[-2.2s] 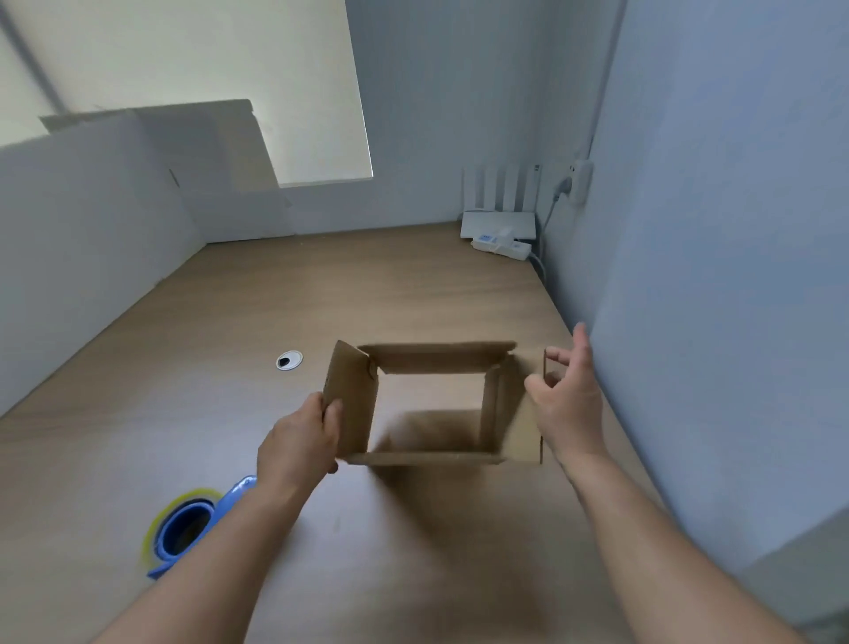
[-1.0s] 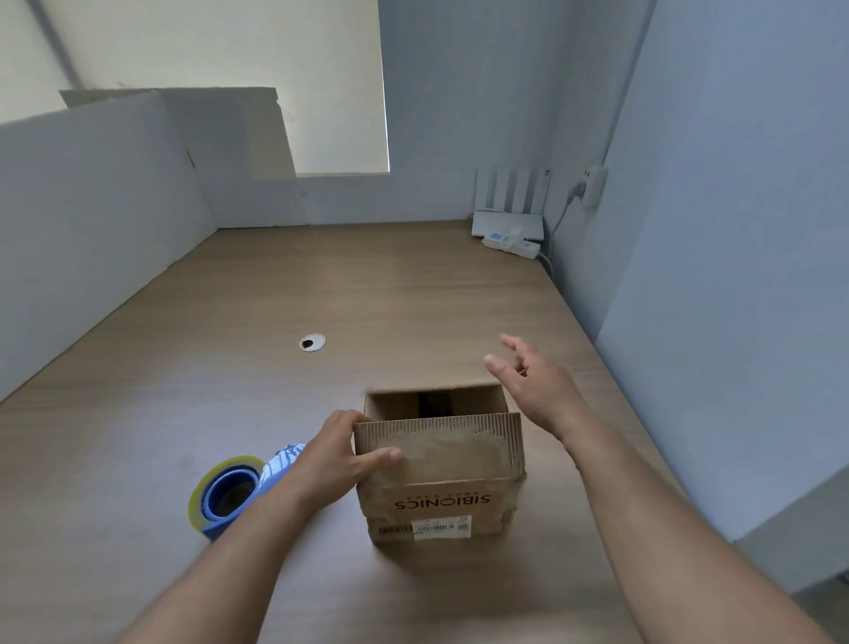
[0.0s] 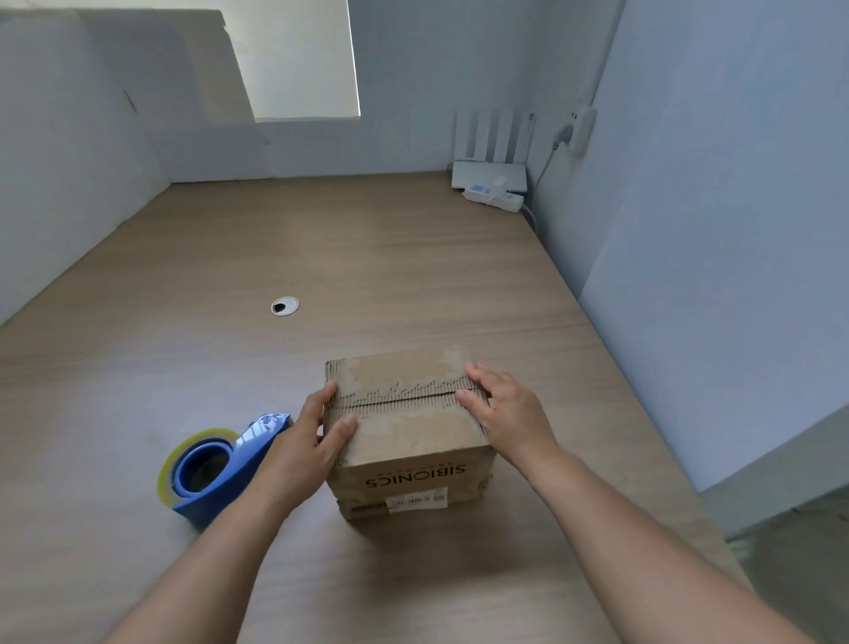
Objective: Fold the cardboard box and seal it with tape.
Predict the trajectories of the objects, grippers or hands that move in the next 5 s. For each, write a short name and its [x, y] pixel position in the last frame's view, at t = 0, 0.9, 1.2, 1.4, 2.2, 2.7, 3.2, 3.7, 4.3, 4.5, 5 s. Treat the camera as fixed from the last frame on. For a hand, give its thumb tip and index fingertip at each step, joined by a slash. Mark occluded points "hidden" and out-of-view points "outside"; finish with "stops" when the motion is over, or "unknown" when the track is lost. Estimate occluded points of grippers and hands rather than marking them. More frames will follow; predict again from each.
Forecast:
brown cardboard box: [409, 433] [406, 439] [401, 383] [398, 378] [407, 399] [405, 419] [403, 418] [406, 430] [388, 454] [390, 435] [398, 437]
left hand: [352, 413]/[333, 379] [332, 393]/[309, 395] [324, 376]/[320, 347] [330, 369]/[323, 344] [332, 393]/[353, 394] [351, 444]/[334, 425] [355, 442]/[314, 388] [362, 434]/[348, 394] [356, 456]/[327, 404] [359, 439]/[328, 390] [372, 441]/[336, 396]
right hand: [459, 391]/[464, 364] [457, 364]/[475, 392] [470, 336]/[469, 324] [464, 332]/[454, 336] [472, 412]/[459, 390] [448, 427]/[472, 417] [450, 351]/[469, 314] [452, 405]/[446, 385] [439, 451]/[450, 411] [444, 422]/[462, 382] [457, 422]/[461, 397]

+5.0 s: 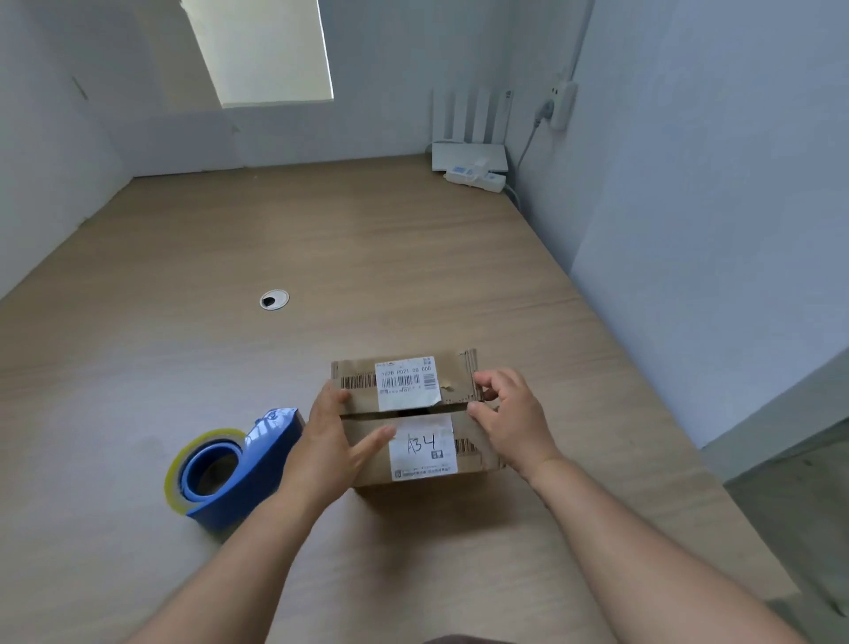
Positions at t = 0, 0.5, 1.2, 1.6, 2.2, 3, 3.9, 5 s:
brown cardboard box: [414, 420] [421, 438] [428, 422] [420, 414] [420, 419] [385, 435] [441, 439] [441, 439]
blue tape dispenser with tape roll: [232, 470] [232, 470] [232, 470] [232, 470] [232, 470] [283, 393] [403, 426] [367, 420]
left hand: [388, 426]/[345, 385] [389, 459]/[346, 403] [432, 480]/[395, 397] [417, 459]/[388, 388] [362, 421]/[339, 390] [302, 407]/[285, 415] [413, 444]/[400, 425] [392, 403]/[355, 424]
right hand: [470, 401]/[471, 376] [460, 431]/[472, 395] [460, 434]/[465, 389] [454, 464]/[454, 376] [446, 427]/[446, 393] [447, 426]/[449, 391] [462, 420]/[453, 394] [471, 394]/[462, 400]

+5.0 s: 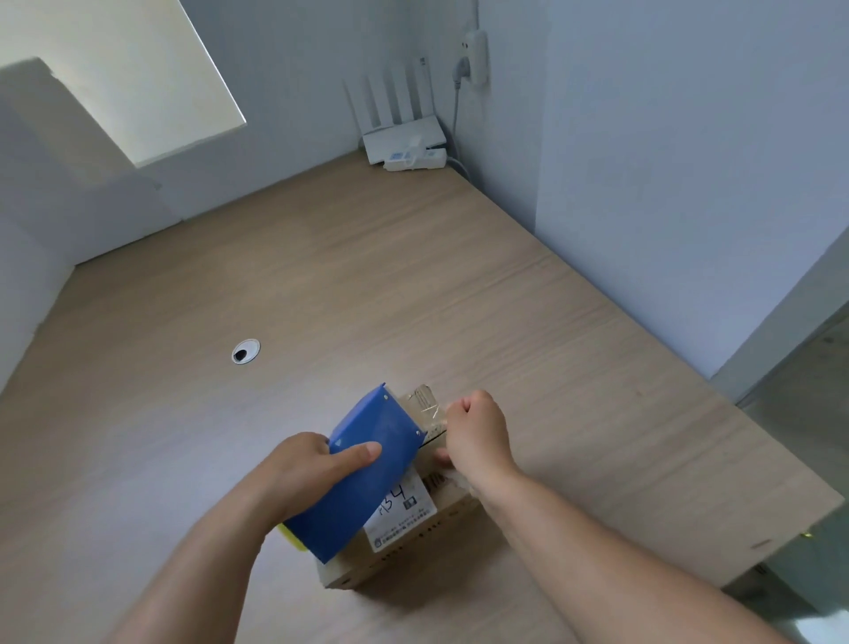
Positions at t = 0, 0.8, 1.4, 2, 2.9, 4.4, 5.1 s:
brown cardboard box: [405, 502] [405, 502] [405, 502] [389, 518] [284, 526] [294, 521] [297, 502]
blue tape dispenser with tape roll: [352, 471] [338, 479] [348, 478] [345, 470] [204, 595] [220, 531] [220, 531]
left hand: [375, 441]/[345, 473] [381, 441]/[350, 466] [389, 443]/[359, 465] [390, 440]/[361, 460] [248, 555]/[233, 581] [364, 487]/[276, 466] [359, 487]/[286, 468]
right hand: [459, 400]/[451, 409] [465, 412]/[463, 423] [451, 419]/[459, 431] [433, 412]/[455, 435] [433, 414]/[451, 436] [392, 425]/[431, 423] [395, 405]/[402, 405]

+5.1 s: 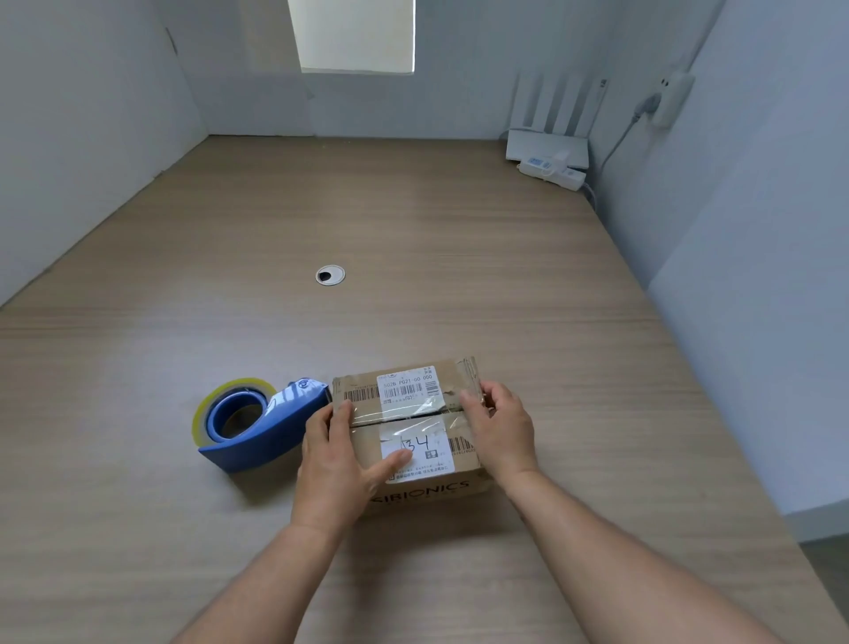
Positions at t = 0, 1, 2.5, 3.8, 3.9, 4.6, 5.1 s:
brown cardboard box: [414, 430] [425, 439] [430, 437] [443, 416] [441, 416] [437, 408] [443, 414]
blue tape dispenser with tape roll: [260, 422] [260, 422] [260, 422] [260, 422] [264, 419] [298, 407] [367, 383]
left hand: [405, 447]/[341, 395] [403, 443]/[346, 395] [375, 415]/[333, 387] [359, 445]/[334, 420] [325, 438]/[288, 409] [324, 421]/[288, 422] [371, 418]/[366, 384]
right hand: [464, 388]/[467, 392] [479, 402]/[494, 424] [468, 382]/[488, 395] [459, 468]/[447, 417] [458, 469]/[446, 416] [459, 502]/[450, 441] [448, 461]/[444, 407]

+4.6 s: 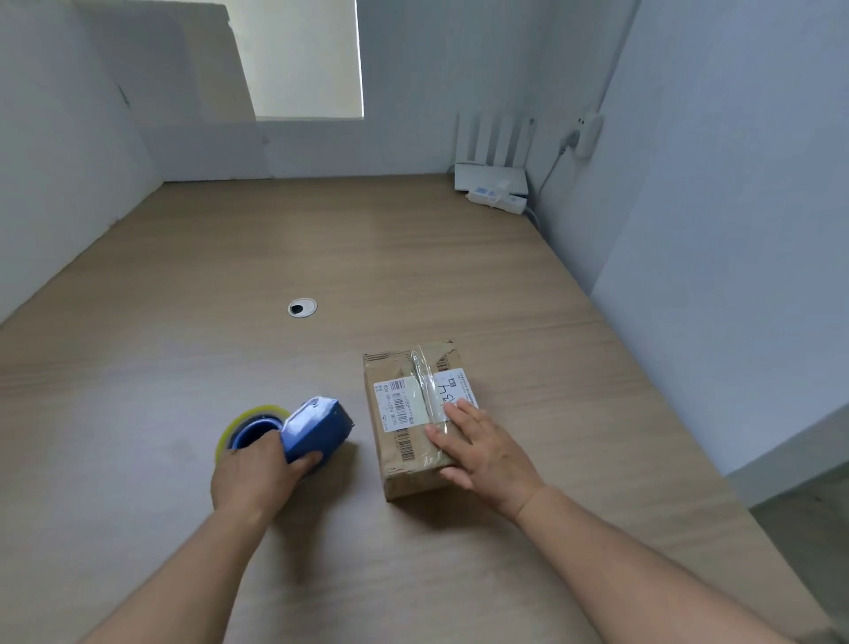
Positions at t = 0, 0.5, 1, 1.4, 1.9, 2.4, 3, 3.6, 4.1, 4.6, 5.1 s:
brown cardboard box: [421, 417] [427, 421] [441, 411] [441, 411] [441, 411] [441, 411] [441, 411] [432, 398] [432, 405] [445, 406] [431, 394]
blue tape dispenser with tape roll: [285, 436] [355, 400] [409, 450] [394, 454] [252, 496] [280, 477] [311, 484] [354, 523] [376, 496] [289, 434] [301, 447]
left hand: [314, 444]/[278, 449] [364, 429]/[356, 399] [403, 482]/[405, 448] [400, 467]/[382, 458] [285, 486]/[251, 504] [322, 456]/[283, 476] [349, 461]/[314, 483] [380, 479]/[349, 518] [396, 459]/[361, 473] [311, 451]/[288, 448] [414, 445]/[376, 407]
right hand: [450, 502]/[435, 446] [435, 465]/[427, 416] [449, 399]/[438, 371] [442, 387]/[449, 398] [493, 433]/[498, 449] [503, 435]/[507, 455] [510, 445]/[535, 452] [483, 412]/[507, 403] [481, 411]/[507, 405] [466, 422]/[500, 421] [455, 420]/[492, 415]

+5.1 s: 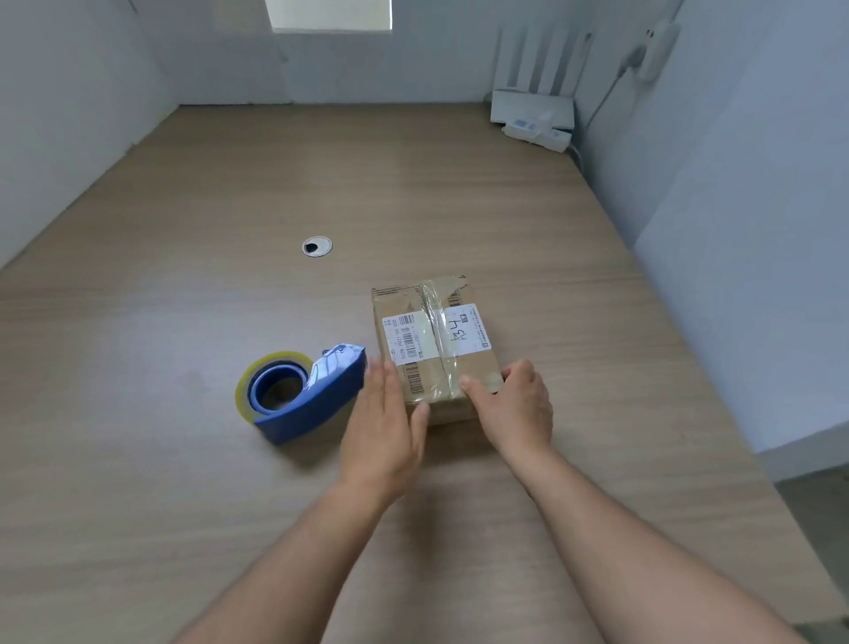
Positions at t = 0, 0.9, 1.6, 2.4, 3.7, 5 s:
brown cardboard box: [435, 347] [439, 351] [440, 358] [442, 360] [504, 364] [458, 345]
left hand: [420, 397]/[383, 355] [433, 395]/[400, 337] [397, 414]/[408, 345] [377, 425]/[385, 366] [448, 375]/[396, 338] [339, 382]/[297, 374]
right hand: [466, 375]/[505, 372] [457, 401]/[465, 338] [488, 396]/[470, 365] [482, 406]/[481, 372] [527, 343]/[550, 292] [475, 394]/[457, 336]

